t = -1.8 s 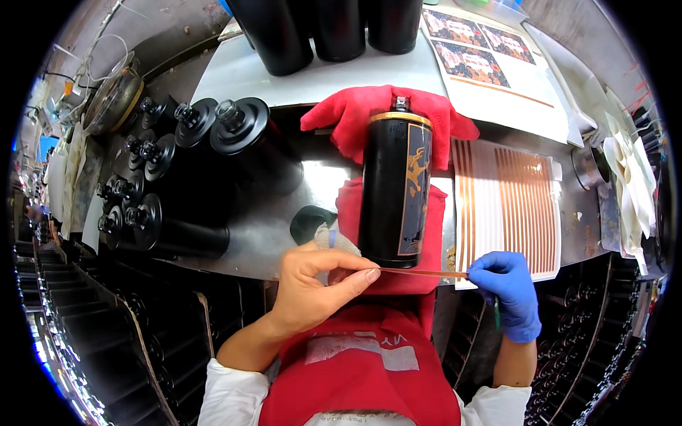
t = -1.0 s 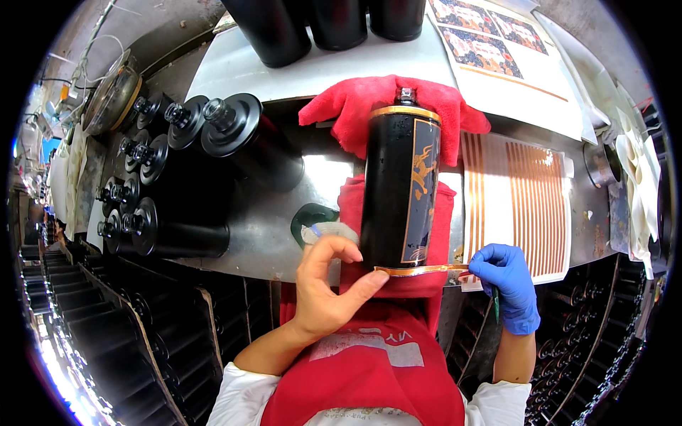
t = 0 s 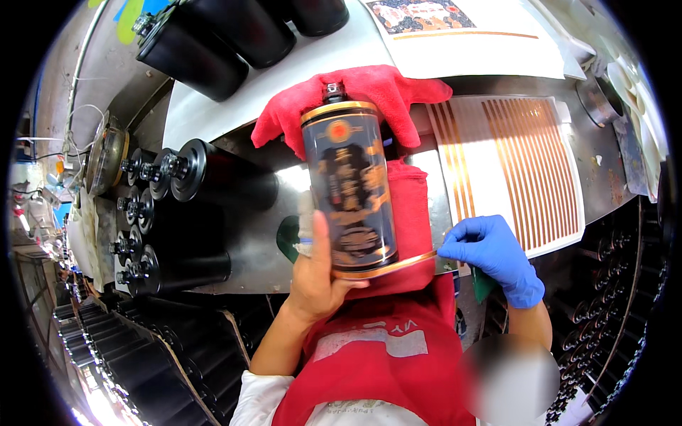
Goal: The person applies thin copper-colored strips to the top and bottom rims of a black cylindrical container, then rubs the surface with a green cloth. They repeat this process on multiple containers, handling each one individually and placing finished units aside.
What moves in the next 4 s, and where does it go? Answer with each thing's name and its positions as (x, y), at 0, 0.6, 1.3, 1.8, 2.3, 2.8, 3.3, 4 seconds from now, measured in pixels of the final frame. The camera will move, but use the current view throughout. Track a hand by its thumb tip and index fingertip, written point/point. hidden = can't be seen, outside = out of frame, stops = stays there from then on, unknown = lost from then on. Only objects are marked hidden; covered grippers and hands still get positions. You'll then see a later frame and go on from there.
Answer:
thin copper strip: (389, 268) (395, 270) (372, 276) (375, 275) (364, 273) (378, 272) (374, 273) (364, 272)
green squeegee: (483, 284) (476, 282) (448, 304) (444, 305) (450, 301) (439, 302) stops
left hand: (371, 282)/(319, 213) (383, 268)/(382, 218) (389, 280)/(335, 203) (384, 266)/(359, 198) (359, 285)/(307, 204) (369, 267)/(316, 188) (368, 267)/(312, 189) (374, 269)/(316, 190)
right hand: (443, 251)/(445, 249) (438, 257)/(438, 256) (404, 267)/(405, 263) (398, 266)/(401, 264) (411, 261)/(413, 259) (394, 261)/(399, 258) stops

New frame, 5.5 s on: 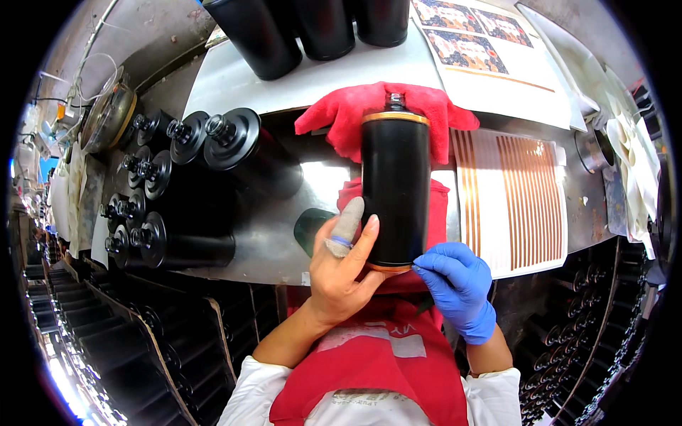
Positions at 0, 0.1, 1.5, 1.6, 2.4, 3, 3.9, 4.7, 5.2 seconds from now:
thin copper strip: (390, 268) (391, 268) (406, 266) (404, 266) (404, 268) (409, 268) (427, 269) (434, 261) (394, 270)
green squeegee: hidden hidden (421, 305) (420, 305) (413, 301) (446, 311) (509, 321) (485, 283) (456, 295)
left hand: (388, 260)/(369, 213) (390, 262)/(374, 218) (395, 268)/(404, 245) (394, 268)/(404, 244) (390, 270)/(403, 247) (399, 275)/(402, 243) (397, 273)/(370, 195) (426, 285)/(422, 221) (385, 278)/(348, 217)
right hand: (417, 272)/(420, 258) (417, 271)/(424, 258) (423, 299)/(426, 274) (419, 298)/(421, 273) (415, 296)/(420, 273) (424, 280)/(415, 274) (499, 287)/(503, 288) (472, 252)/(473, 252) (441, 264)/(443, 264)

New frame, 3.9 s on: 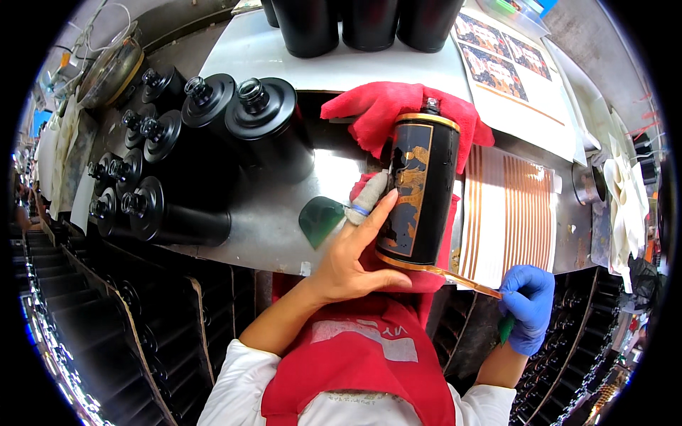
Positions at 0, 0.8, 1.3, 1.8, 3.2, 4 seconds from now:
black bottle with label and copper trim: (419, 190) (423, 184) (398, 190) (413, 190) (418, 189) (419, 187)
thin copper strip: (437, 272) (439, 265) (399, 270) (416, 270) (400, 267) (416, 267)
green squeegee: (506, 327) (479, 291) (455, 300) (461, 300) (439, 292) (439, 292)
left hand: (405, 273)/(393, 193) (433, 287)/(443, 225) (389, 277)/(361, 211) (414, 268)/(426, 204) (416, 260)/(390, 179) (416, 263)/(392, 173)
right hand: (500, 296)/(503, 297) (470, 260)/(470, 261) (444, 269)/(445, 268) (447, 269)/(448, 269) (427, 254)/(427, 254) (425, 254)/(427, 252)

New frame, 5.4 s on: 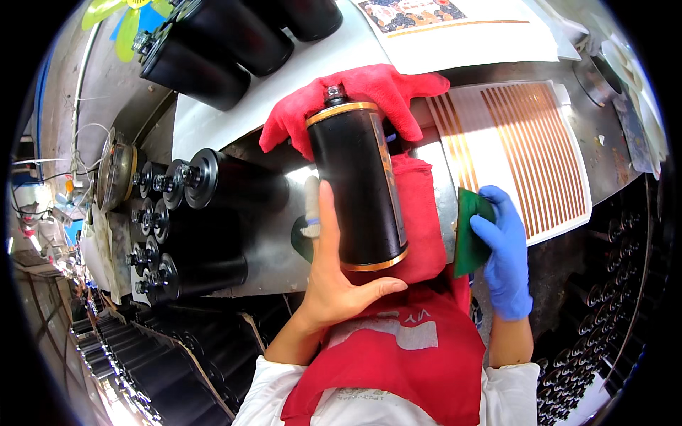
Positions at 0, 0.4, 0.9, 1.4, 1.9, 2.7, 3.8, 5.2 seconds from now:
black bottle with label and copper trim: (358, 183) (357, 182) (351, 186) (349, 186) (347, 189) (350, 183) (375, 180) (607, 281)
thin copper strip: (377, 265) (386, 263) (373, 265) (373, 267) (372, 268) (369, 265) (392, 264) hidden
green squeegee: (472, 231) (449, 270) (428, 267) (427, 263) (425, 265) (400, 282) (436, 261) (610, 323)
black bottle: (234, 184) (234, 184) (234, 184) (234, 184) (234, 184) (234, 184) (234, 184) (238, 199)
left hand: (397, 270)/(328, 182) (397, 258)/(375, 192) (363, 265)/(325, 206) (371, 252)/(309, 195) (371, 262)/(308, 200) (383, 252)/(330, 194) (380, 286)/(374, 275) (197, 170)/(173, 155)
right hand: (472, 220)/(475, 195) (447, 263)/(458, 240) (428, 257)/(439, 233) (428, 254)/(438, 229) (424, 257)/(434, 232) (398, 282)/(407, 253) (436, 252)/(446, 227) (628, 284)/(624, 289)

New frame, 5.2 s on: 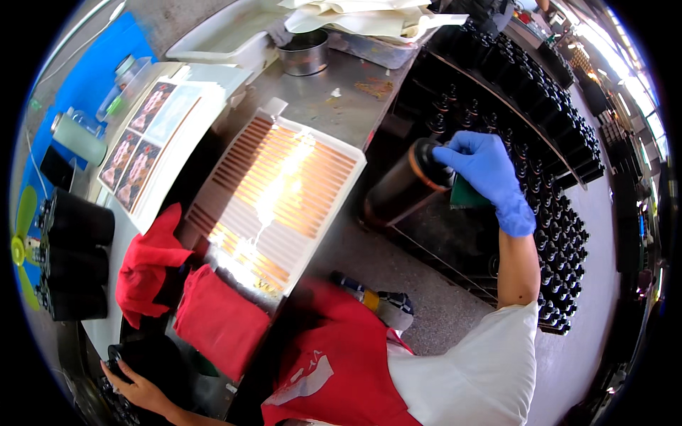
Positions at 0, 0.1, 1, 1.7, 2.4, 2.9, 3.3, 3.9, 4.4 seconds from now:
black bottle with label and copper trim: (407, 183) (439, 172) hidden hidden hidden hidden hidden hidden hidden
green squeegee: (467, 194) (466, 182) (448, 169) (267, 196) (214, 81) (158, 118) (163, 186) (192, 288) (187, 285)
black bottle: (149, 367) (148, 363) (164, 389) (171, 313) (160, 315) (177, 308) (142, 320) stops
ornate printed label decal: (152, 106) (152, 106) (152, 106) (152, 106) (182, 88) (123, 118) (173, 364) (182, 320) (178, 318)
left hand: (117, 364)/(101, 362) (108, 364)/(100, 362) (118, 421)/(117, 421) (138, 272)/(139, 274) (130, 298)/(120, 290) (191, 319)/(161, 305) (129, 372)/(156, 321) (147, 316)/(149, 314) (143, 310)/(145, 310)
right hand: (439, 154)/(447, 158) (456, 152)/(464, 156) (447, 146)/(450, 146) (228, 171)/(228, 164) (194, 77)/(205, 72) (122, 105)/(127, 96) (154, 347)/(140, 320) (156, 283)/(164, 277) (156, 278)/(164, 275)

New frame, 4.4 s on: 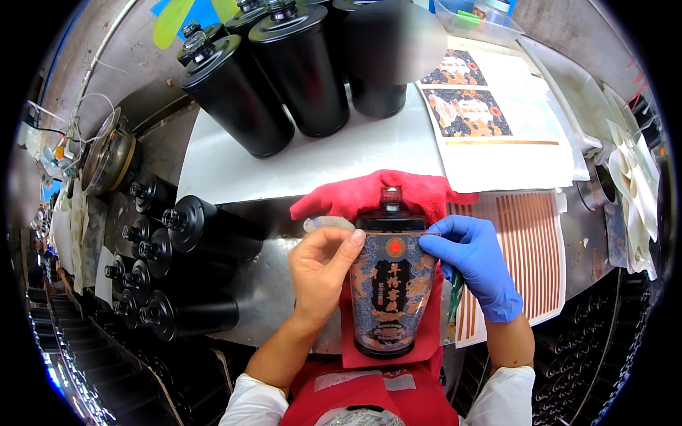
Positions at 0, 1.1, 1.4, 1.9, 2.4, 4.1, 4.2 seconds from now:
green squeegee: (455, 292) (440, 351) (443, 356) (434, 347) (424, 337) (447, 270) (452, 271)
green squeegee: (308, 311) (308, 311) (308, 311) (308, 311) (308, 311) (350, 262) (350, 263)
left hand: (357, 236)/(357, 237) (368, 304)/(363, 246) (372, 298)/(370, 238) (381, 299)/(355, 240) (387, 294)/(345, 228) (345, 243)/(336, 235) (342, 246)/(334, 239)
right hand: (424, 240)/(423, 240) (421, 311)/(424, 299) (417, 318)/(419, 318) (385, 360)/(422, 287) (414, 289)/(424, 219) (456, 245)/(462, 230) (459, 248)/(466, 233)

